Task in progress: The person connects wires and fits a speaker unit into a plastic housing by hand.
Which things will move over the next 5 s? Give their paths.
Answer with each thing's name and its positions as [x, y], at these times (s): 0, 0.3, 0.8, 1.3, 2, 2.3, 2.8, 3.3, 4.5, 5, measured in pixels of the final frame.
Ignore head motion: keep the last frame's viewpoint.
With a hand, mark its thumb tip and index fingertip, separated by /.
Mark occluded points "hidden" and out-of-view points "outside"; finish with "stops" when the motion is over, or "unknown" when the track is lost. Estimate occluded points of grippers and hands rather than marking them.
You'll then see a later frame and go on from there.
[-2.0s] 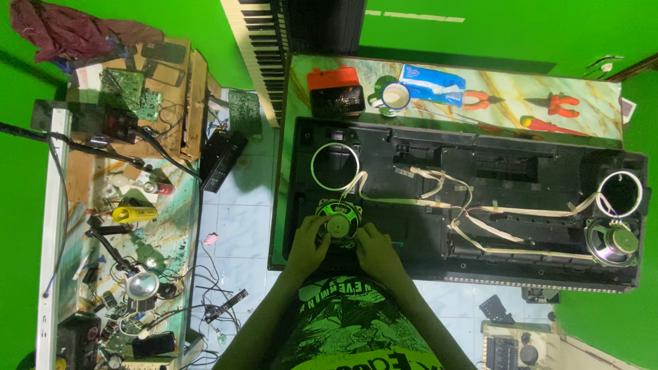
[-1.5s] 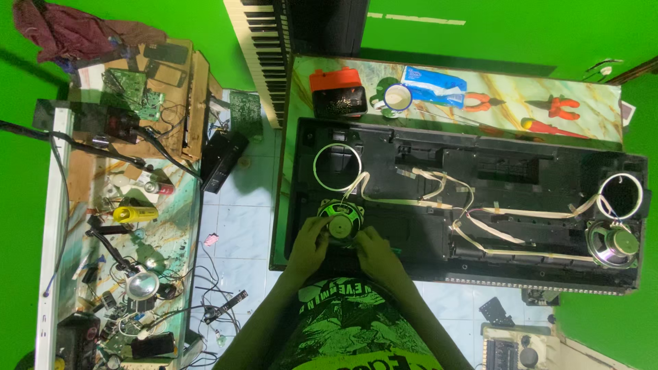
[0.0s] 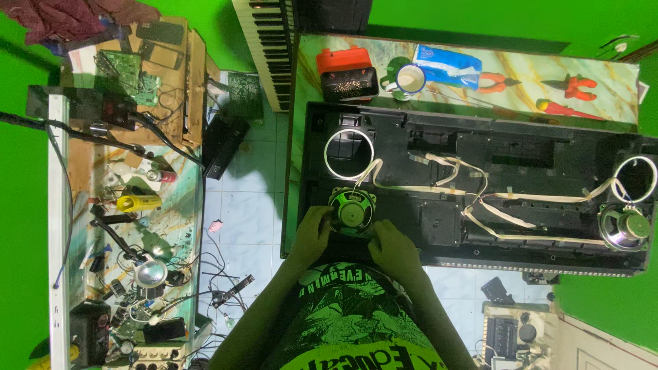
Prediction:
thin teal-handled hand tool: [359, 234] [366, 202] [373, 165] [370, 162] [379, 155] [379, 166] [380, 185] [380, 205] [351, 231] [346, 231]
left hand: [328, 220]/[331, 207] [340, 227]/[339, 216] [327, 213]/[327, 204] [339, 218]/[334, 204] [341, 220]/[336, 205] [340, 220]/[333, 204] [337, 219]/[326, 200] [331, 218]/[325, 203] [326, 221]/[325, 212] [324, 222]/[326, 214]
right hand: [371, 243]/[374, 233] [362, 225]/[364, 210] [358, 195]/[360, 187] [357, 191]/[360, 174] [373, 170]/[375, 176] [354, 188]/[369, 179] [357, 196]/[370, 190] [392, 207]/[402, 210] [363, 235]/[365, 232] [359, 236]/[359, 230]

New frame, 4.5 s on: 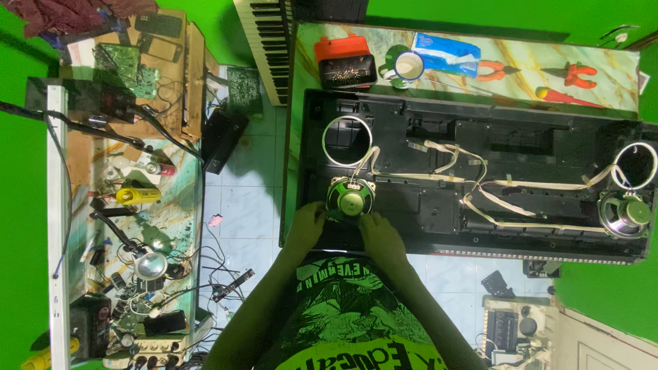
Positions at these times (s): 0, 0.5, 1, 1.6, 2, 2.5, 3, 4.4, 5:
left hand: [324, 213]/[323, 204] [323, 214]/[324, 207] [318, 209]/[323, 204] [320, 210]/[322, 201] [319, 209]/[322, 200] [318, 210]/[320, 201] [324, 202]/[323, 191] [338, 209]/[326, 188] [336, 208]/[326, 188]
right hand: [361, 226]/[364, 224] [358, 227]/[358, 222] [358, 228]/[357, 224] [361, 230]/[365, 228] [358, 233]/[362, 233] [355, 228]/[356, 222] [367, 205]/[363, 197] [366, 191]/[361, 185] [370, 188]/[365, 181]

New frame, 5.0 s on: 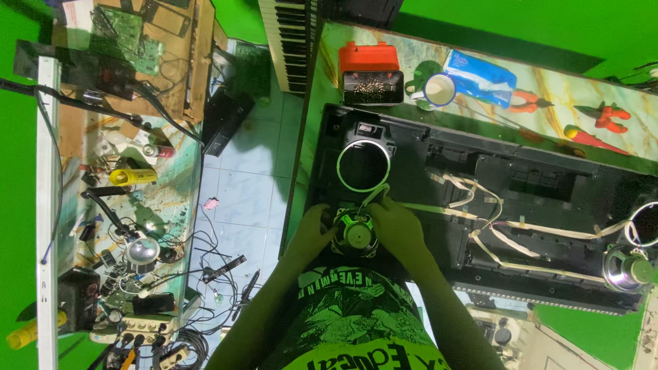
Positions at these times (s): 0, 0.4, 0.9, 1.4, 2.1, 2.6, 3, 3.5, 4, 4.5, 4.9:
thin teal-handled hand tool: hidden hidden hidden hidden hidden [377, 229] [373, 228] [374, 225] [381, 233] [373, 247] [379, 252]
left hand: [335, 230]/[327, 206] [336, 231]/[327, 207] [333, 230]/[327, 209] [342, 231]/[340, 219] stops
right hand: [375, 216]/[370, 208] [376, 223]/[371, 213] [381, 233]/[380, 223] [374, 232]/[373, 224] [383, 242]/[384, 230] [385, 242]/[387, 231] [379, 239]/[380, 232] [382, 234]/[382, 227] [393, 245]/[396, 239] [387, 259]/[390, 252] [390, 261]/[394, 254]

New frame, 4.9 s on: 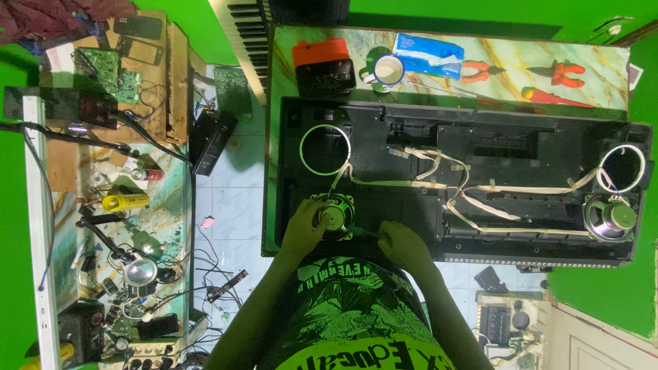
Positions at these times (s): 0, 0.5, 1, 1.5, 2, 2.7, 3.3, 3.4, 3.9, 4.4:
thin teal-handled hand tool: [368, 234] [360, 230] [353, 234] hidden hidden [364, 235] [364, 212] [364, 217] [360, 219] [361, 213]
left hand: [328, 217]/[326, 205] [327, 227]/[327, 205] [322, 229]/[325, 207] [322, 228]/[324, 208] [317, 222]/[322, 208] [320, 223]/[321, 210] [333, 234]/[324, 212] [339, 240]/[327, 210] [336, 237]/[328, 208] [338, 232]/[325, 208]
right hand: [379, 241]/[383, 234] [368, 232]/[368, 227] [362, 238]/[360, 228] [371, 230]/[369, 225] [353, 234]/[354, 230] [376, 237]/[378, 233] [377, 219]/[376, 213] [374, 224]/[372, 217] [369, 225]/[366, 220] [369, 220]/[367, 213]

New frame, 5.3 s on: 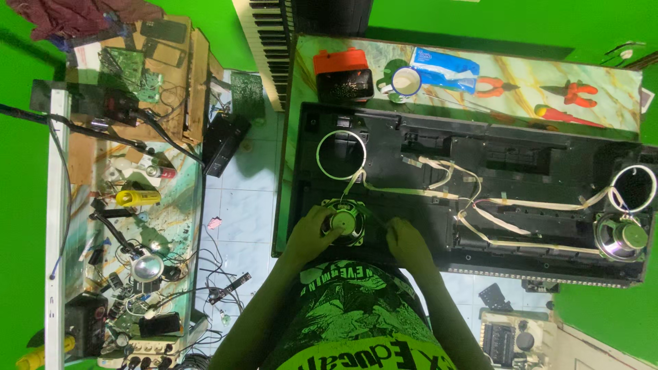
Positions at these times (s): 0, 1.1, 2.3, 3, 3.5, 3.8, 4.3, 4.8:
right hand: [389, 230]/[388, 223] [385, 225]/[384, 220] [388, 229]/[391, 223] [386, 230]/[390, 226] [385, 241]/[391, 234] [375, 233]/[379, 223] [375, 229]/[379, 225] [381, 234]/[388, 225]

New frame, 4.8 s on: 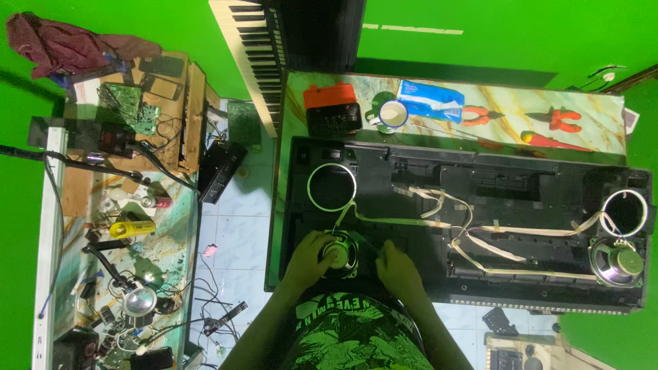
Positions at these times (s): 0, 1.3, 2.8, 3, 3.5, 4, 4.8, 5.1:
right hand: [378, 260]/[385, 251] [381, 255]/[385, 248] [371, 251]/[378, 251] [373, 249]/[383, 250] [369, 244]/[377, 246] [370, 236]/[375, 236] [374, 245]/[379, 244] [373, 243]/[381, 242]

